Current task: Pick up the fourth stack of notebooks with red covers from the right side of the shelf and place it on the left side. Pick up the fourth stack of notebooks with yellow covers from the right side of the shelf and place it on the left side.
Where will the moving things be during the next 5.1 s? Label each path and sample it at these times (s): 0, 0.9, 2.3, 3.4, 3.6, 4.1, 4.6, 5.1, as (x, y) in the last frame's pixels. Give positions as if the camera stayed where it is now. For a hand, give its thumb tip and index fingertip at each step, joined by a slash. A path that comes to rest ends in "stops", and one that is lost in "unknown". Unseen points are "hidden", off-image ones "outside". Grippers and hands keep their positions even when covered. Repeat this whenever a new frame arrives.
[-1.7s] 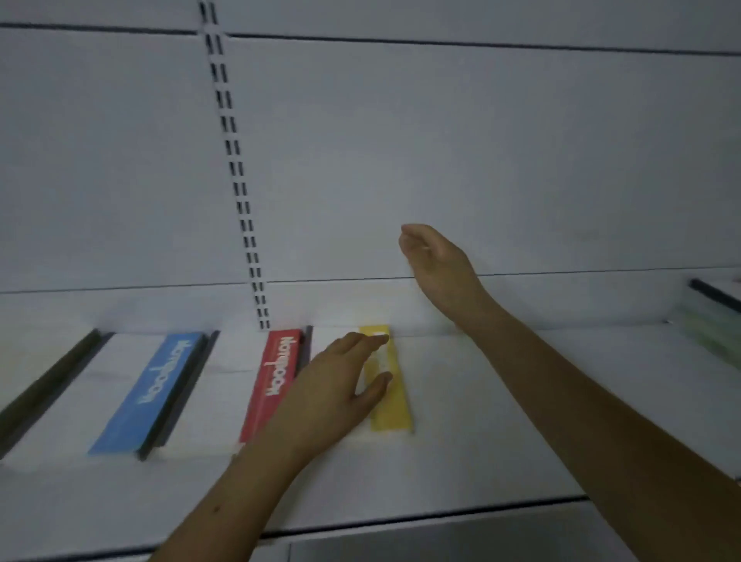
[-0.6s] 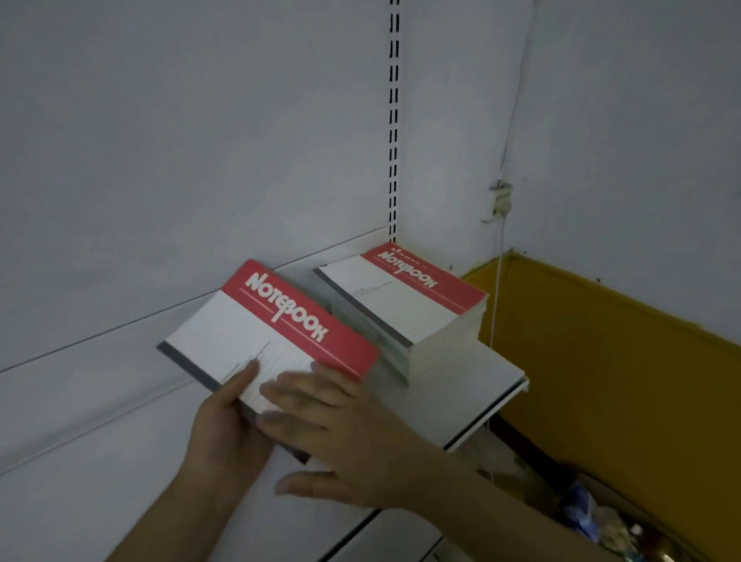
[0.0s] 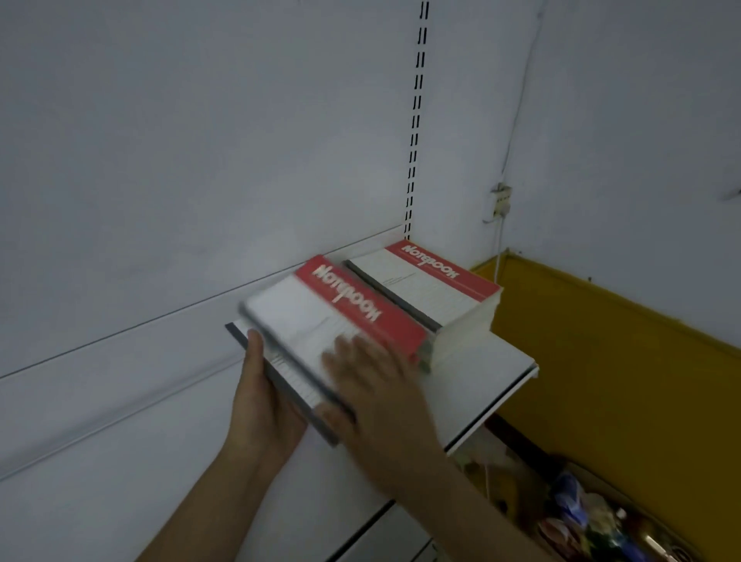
stack of red-and-white notebooks: (328, 333) (309, 342) outside outside outside hidden hidden hidden
stack of yellow-and-white notebooks: hidden (427, 294) (427, 294) (427, 294) (427, 294) (427, 294) (427, 294) (361, 334)
left hand: (273, 333)/(310, 331) (308, 358)/(309, 335) unknown
right hand: (320, 388)/(326, 352) (332, 377)/(338, 341) outside outside outside (194, 299)/(237, 241) (450, 249)/(461, 219) (379, 328)/(373, 289)

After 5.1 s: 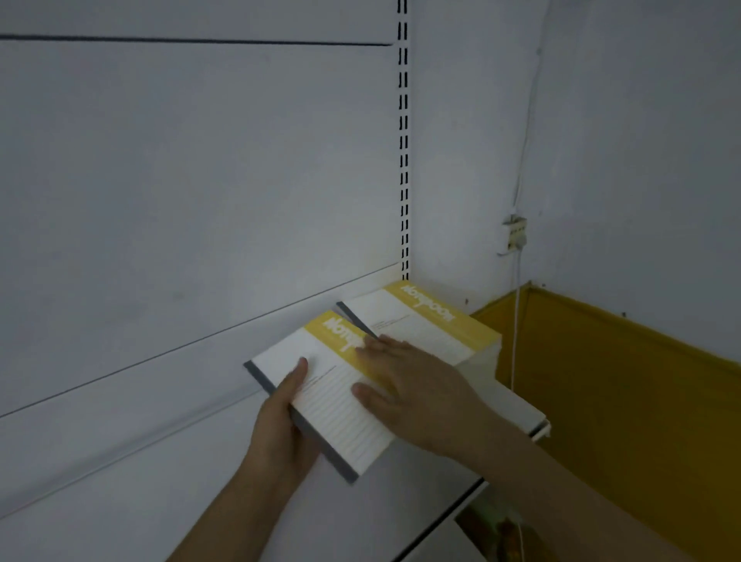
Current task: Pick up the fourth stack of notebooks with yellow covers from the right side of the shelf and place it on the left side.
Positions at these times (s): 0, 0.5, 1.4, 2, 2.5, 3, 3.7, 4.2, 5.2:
stack of yellow-and-white notebooks: (330, 388) (324, 407) (326, 390) (308, 414) (300, 375) (257, 393) outside outside outside
left hand: (312, 362)/(336, 354) (293, 369)/(313, 374) (246, 349)/(307, 353) (274, 373)/(284, 383) (268, 355)/(272, 348) (224, 413)/(210, 381) unknown
right hand: (354, 380)/(354, 335) (391, 356)/(402, 326) (314, 478)/(307, 415) (401, 381)/(387, 353) (306, 427)/(312, 363) (259, 332)/(259, 341) outside outside outside

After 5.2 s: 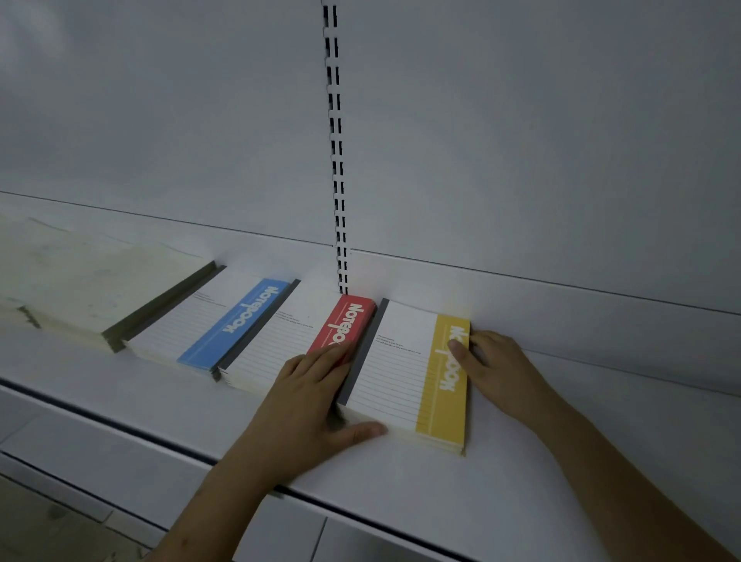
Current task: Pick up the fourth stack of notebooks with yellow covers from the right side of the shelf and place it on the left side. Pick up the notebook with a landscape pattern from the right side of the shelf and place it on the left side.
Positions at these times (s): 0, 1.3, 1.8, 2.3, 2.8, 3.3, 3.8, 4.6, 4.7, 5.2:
stack of yellow-and-white notebooks: (408, 371) hidden hidden hidden hidden (395, 351) stops
stack of notebooks with red-roofed house landscape: outside outside outside outside outside outside outside (555, 415) (544, 411) (532, 408)
left hand: (382, 425)/(365, 351) outside outside outside outside outside outside (578, 492)/(516, 375) (569, 486)/(510, 373) (554, 480)/(506, 371)
right hand: (450, 337)/(456, 360) outside outside outside outside outside outside (612, 372)/(601, 399) (602, 372)/(586, 377) (591, 385)/(563, 370)

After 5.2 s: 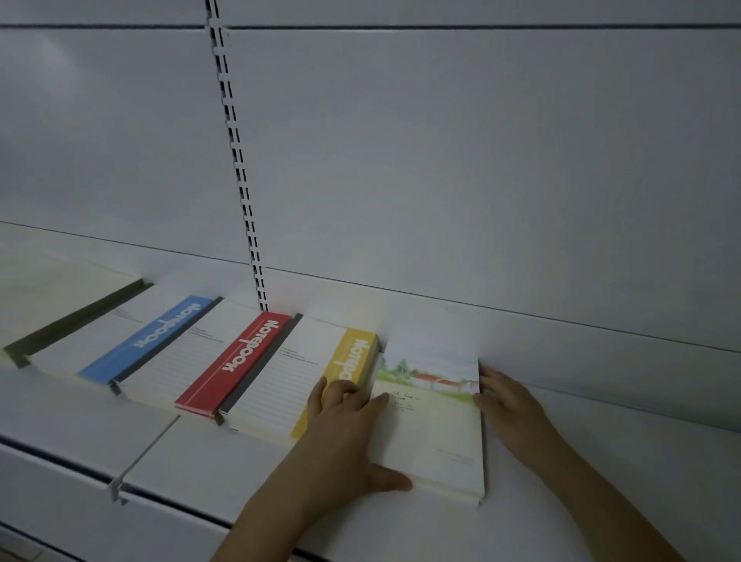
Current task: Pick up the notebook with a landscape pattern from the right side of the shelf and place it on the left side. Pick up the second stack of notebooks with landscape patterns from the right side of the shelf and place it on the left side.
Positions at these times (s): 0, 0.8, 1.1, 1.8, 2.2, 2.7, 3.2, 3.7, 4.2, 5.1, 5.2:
stack of notebooks with red-roofed house landscape: (428, 417) (408, 396) stops
stack of notebooks with trees and teal landscape: outside outside outside outside outside outside outside (707, 447) (561, 459) (558, 449) (554, 448)
left hand: (415, 480)/(391, 380) (727, 560)/(728, 480) outside outside outside outside outside (657, 410)/(643, 363) (576, 542)/(493, 429) (566, 526)/(499, 425) (568, 522)/(496, 419)
right hand: (469, 393)/(455, 380) (739, 376)/(736, 350) outside outside outside outside outside (725, 409)/(711, 396) (595, 428)/(580, 419) (596, 437)/(585, 417) (593, 432)/(592, 423)

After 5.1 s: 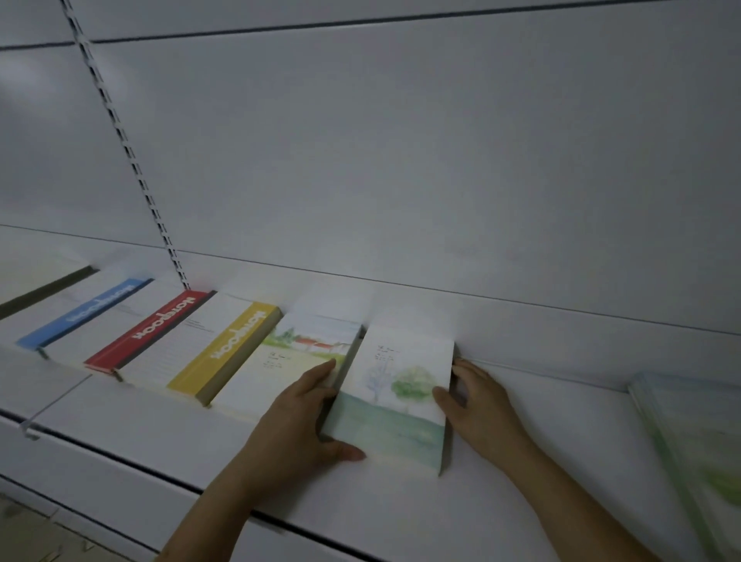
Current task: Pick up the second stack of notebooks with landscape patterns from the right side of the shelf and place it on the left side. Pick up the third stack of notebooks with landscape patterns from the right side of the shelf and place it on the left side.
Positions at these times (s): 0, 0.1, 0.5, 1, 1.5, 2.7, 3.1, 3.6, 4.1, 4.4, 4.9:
stack of notebooks with blue sky and meadow landscape: (700, 458) (700, 458) (700, 458) outside outside outside outside (549, 424) (528, 424) (527, 425) (533, 427)
left hand: (367, 453)/(347, 377) (367, 450)/(345, 372) (479, 438)/(479, 407) outside/(700, 474) outside/(711, 441) outside (731, 465)/(731, 432) (542, 458)/(486, 393) (515, 503)/(489, 406) (505, 498)/(482, 417) (638, 505)/(671, 474)
right hand: (434, 387)/(434, 371) (436, 383)/(443, 377) (536, 350)/(538, 333) outside outside outside outside (614, 424)/(591, 445) (584, 445)/(580, 450) (566, 457)/(577, 435) outside

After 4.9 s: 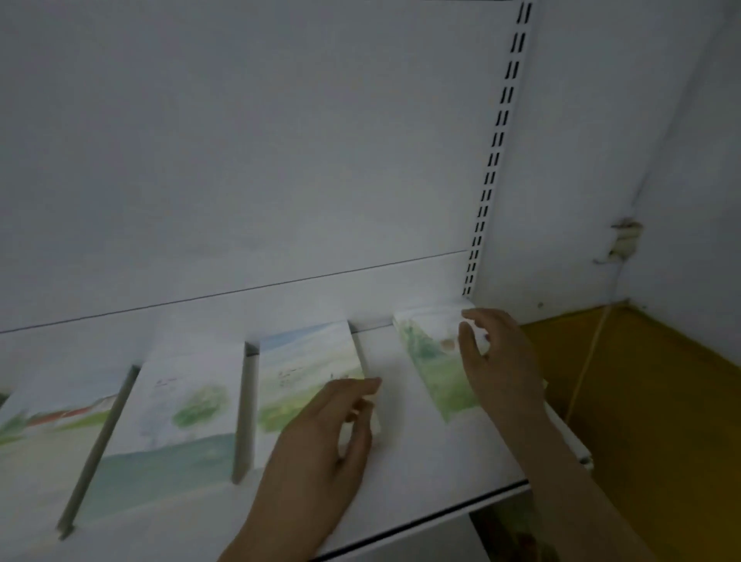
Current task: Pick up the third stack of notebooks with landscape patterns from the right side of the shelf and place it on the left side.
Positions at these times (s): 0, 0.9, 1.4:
left hand: (372, 412)/(386, 377) (439, 422)/(430, 367) (423, 426)/(420, 365)
right hand: (463, 324)/(463, 311) (480, 349)/(473, 345) (460, 361)/(451, 345)

